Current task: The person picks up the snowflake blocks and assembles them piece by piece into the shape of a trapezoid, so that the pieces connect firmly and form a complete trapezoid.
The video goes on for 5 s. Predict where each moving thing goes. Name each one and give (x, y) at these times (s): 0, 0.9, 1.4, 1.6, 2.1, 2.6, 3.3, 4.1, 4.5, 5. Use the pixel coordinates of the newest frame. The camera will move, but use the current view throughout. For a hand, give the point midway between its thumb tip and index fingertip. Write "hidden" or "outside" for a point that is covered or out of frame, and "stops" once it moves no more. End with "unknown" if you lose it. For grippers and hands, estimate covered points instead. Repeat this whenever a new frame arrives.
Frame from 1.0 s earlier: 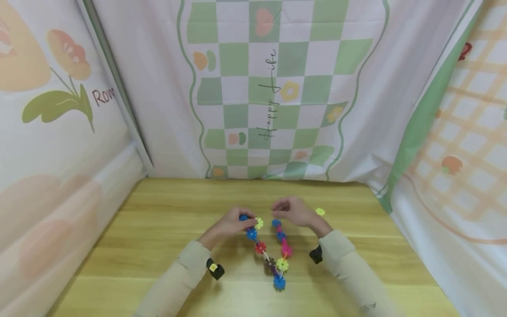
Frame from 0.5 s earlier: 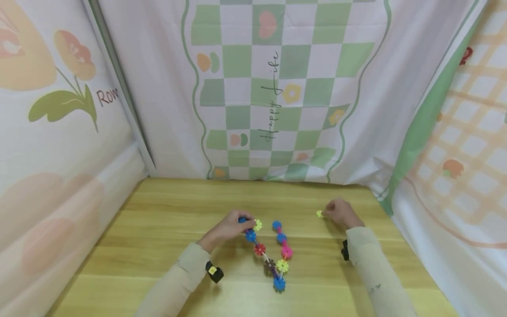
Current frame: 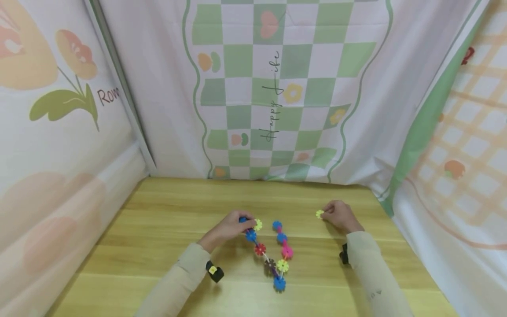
yellow snowflake block: (320, 214) (274, 224) (268, 226) (266, 225) (266, 225) (262, 227) (259, 226) (257, 225) (259, 227) (259, 231)
right hand: (332, 215) (286, 224) (278, 227) (277, 226) (275, 225) (285, 224) (277, 229) (285, 220) (283, 217) (277, 216)

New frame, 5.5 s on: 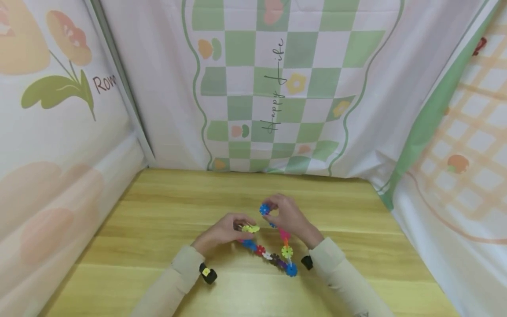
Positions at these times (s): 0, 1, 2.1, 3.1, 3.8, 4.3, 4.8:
multicolored snowflake block chain: (274, 258) (275, 244) (276, 247) (268, 253) (271, 251) (273, 253) (274, 255)
yellow snowflake block: (254, 229) (252, 218) (252, 218) (251, 222) stops
left hand: (265, 230) (263, 220) (265, 219) (263, 224) (264, 225) stops
right hand: (273, 212) (269, 216) (269, 215) (268, 221) stops

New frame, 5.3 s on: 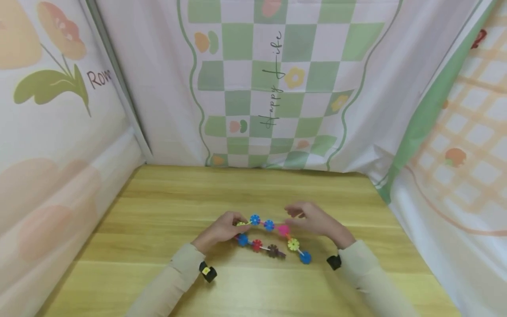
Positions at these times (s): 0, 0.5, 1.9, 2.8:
multicolored snowflake block chain: (272, 250) (273, 248) (272, 242) (269, 236)
left hand: (260, 225) (267, 227) (291, 256) (292, 249)
right hand: (295, 215) (312, 247) (303, 252) (303, 243)

